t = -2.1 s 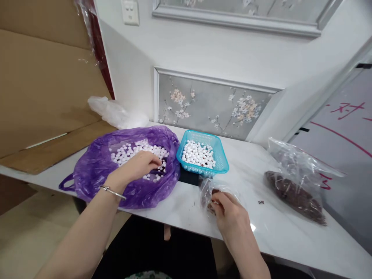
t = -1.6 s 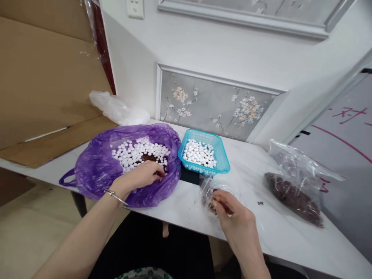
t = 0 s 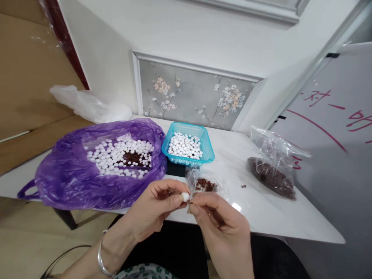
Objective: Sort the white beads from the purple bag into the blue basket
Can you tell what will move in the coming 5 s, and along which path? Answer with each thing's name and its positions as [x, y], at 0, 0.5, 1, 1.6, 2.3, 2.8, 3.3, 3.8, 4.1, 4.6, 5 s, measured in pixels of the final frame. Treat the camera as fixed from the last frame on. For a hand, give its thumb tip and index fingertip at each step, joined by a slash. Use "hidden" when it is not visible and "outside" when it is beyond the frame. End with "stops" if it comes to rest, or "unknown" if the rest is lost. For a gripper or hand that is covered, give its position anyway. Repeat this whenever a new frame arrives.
white bead: [185, 197] [184, 198] [185, 196] [181, 191] [185, 191] [173, 194] hidden hidden hidden hidden hidden
white bead: hidden hidden hidden hidden hidden hidden hidden hidden hidden [186, 187] [195, 192]
left hand: [186, 199]/[186, 193] [186, 201]/[186, 197] [186, 197]/[186, 195] [185, 196]/[184, 187] [187, 203]/[187, 188] [178, 201]/[175, 193] [173, 137]/[176, 130] [142, 173]/[146, 175] [142, 170]/[147, 172] [186, 187]/[189, 182] [196, 193]/[198, 189]
right hand: [193, 204]/[190, 208] [191, 204]/[188, 207] [190, 201]/[187, 200] [203, 199]/[198, 196] [205, 198]/[200, 195] [207, 190]/[200, 187] [198, 194]/[192, 198] [201, 188]/[194, 186] [206, 185]/[203, 185] [204, 193]/[205, 193] [203, 199]/[202, 198]

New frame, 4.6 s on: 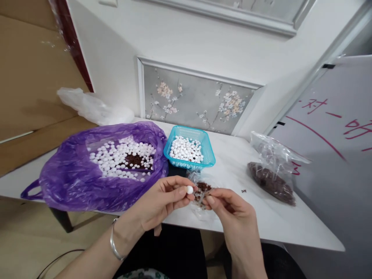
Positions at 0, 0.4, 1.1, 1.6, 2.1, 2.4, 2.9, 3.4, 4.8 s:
white bead: [189, 190] [198, 195] [197, 199] [197, 204] [196, 200] [191, 194] [190, 200] hidden hidden
left hand: [189, 190]/[192, 185] [199, 196]/[201, 192] [198, 200]/[198, 198] [199, 207]/[200, 204] [198, 200]/[199, 197] [196, 201]/[196, 191] [195, 206]/[195, 200] [185, 143]/[182, 132] [174, 168]/[174, 165]
right hand: [207, 196]/[207, 196] [205, 202]/[205, 201] [201, 204]/[200, 211] [198, 205]/[202, 204] [197, 201]/[202, 199] [208, 200]/[207, 199] [203, 202]/[199, 203] [199, 198]/[193, 198] [203, 191]/[199, 191]

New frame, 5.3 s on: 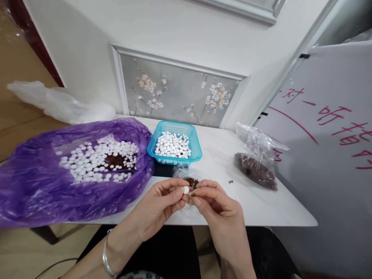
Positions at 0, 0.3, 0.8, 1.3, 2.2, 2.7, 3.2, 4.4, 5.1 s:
white bead: [186, 190] [187, 194] [185, 196] [185, 197] [182, 199] [182, 200] [184, 201] [181, 202] [174, 198]
left hand: [187, 190]/[186, 184] [189, 194]/[190, 189] [187, 196]/[188, 195] [189, 196]/[188, 193] [186, 197]/[185, 194] [185, 200]/[184, 197] [187, 199]/[187, 199] [183, 202]/[184, 202] [176, 201]/[180, 197]
right hand: [194, 198]/[192, 197] [191, 200]/[193, 200] [190, 203]/[190, 207] [190, 204]/[188, 211] [195, 204]/[191, 207] [190, 206]/[185, 211] [192, 208]/[189, 215] [187, 205]/[184, 214] [188, 205]/[187, 200]

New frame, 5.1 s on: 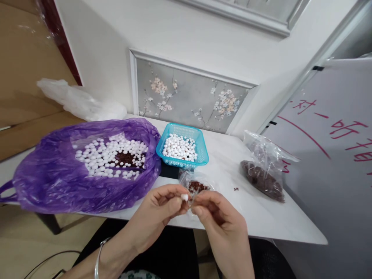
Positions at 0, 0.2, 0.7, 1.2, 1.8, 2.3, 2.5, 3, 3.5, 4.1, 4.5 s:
white bead: [184, 198] [183, 200] [185, 207] [186, 194] [183, 190] hidden hidden hidden hidden hidden hidden
left hand: [186, 200]/[190, 197] [189, 207]/[189, 198] [190, 214]/[191, 207] [191, 204]/[190, 190] [188, 195]/[187, 191] [154, 147]/[161, 145] [128, 175]/[133, 179] [133, 166]/[138, 167] [194, 195]/[196, 191] [195, 199]/[196, 198] [196, 203]/[195, 201]
right hand: [196, 205]/[196, 201] [204, 204]/[200, 204] [205, 205]/[201, 205] [206, 206]/[201, 206] [206, 205]/[203, 206] [196, 195]/[188, 194] [196, 196]/[188, 199] [202, 191]/[201, 194] [201, 206]/[202, 206] [202, 211]/[201, 216] [199, 211]/[198, 218]

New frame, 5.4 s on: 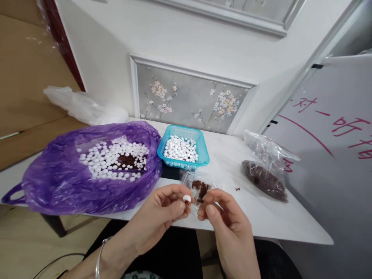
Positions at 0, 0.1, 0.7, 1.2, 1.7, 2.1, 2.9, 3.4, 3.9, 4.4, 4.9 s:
white bead: hidden hidden hidden hidden hidden [145, 163] [186, 198] [186, 200] [186, 201] [183, 195] [179, 194]
left hand: [190, 202]/[192, 199] [194, 209]/[192, 201] [186, 198]/[187, 192] [156, 138]/[162, 132] [125, 177]/[131, 178] [146, 165]/[150, 163] [188, 200]/[188, 195] [189, 201]/[188, 197] [188, 202]/[187, 197] [183, 192]/[186, 193] [184, 197]/[186, 192]
right hand: [209, 204]/[208, 197] [208, 203]/[206, 198] [210, 194]/[204, 189] [194, 195]/[187, 199] [201, 193]/[194, 193] [199, 192]/[197, 188] [195, 206]/[195, 207] [194, 206]/[191, 212] [192, 205]/[188, 211] [190, 203]/[190, 194] [214, 200]/[208, 197]

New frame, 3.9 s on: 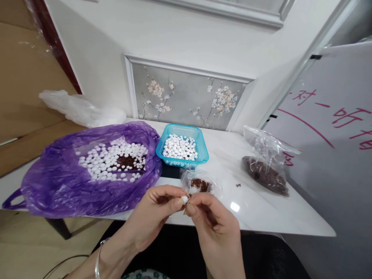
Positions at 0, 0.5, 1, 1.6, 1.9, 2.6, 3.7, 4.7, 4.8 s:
white bead: [184, 199] [181, 194] [178, 193] [177, 185] [172, 142] hidden hidden hidden hidden
white bead: hidden hidden hidden hidden hidden hidden [184, 197] [182, 204] [183, 205]
left hand: [187, 200]/[185, 195] [181, 190]/[185, 191] [183, 196]/[184, 191] [182, 192]/[181, 181] [173, 146]/[174, 136] [130, 182]/[136, 183] [184, 196]/[187, 193] [182, 203]/[186, 202] [183, 205]/[187, 203]
right hand: [191, 204]/[187, 209] [189, 201]/[189, 192] [213, 197]/[207, 194] [192, 193]/[184, 195] [192, 194]/[184, 196] [195, 191]/[189, 192] [194, 204]/[191, 209] [189, 205]/[187, 210] [187, 206]/[189, 210]

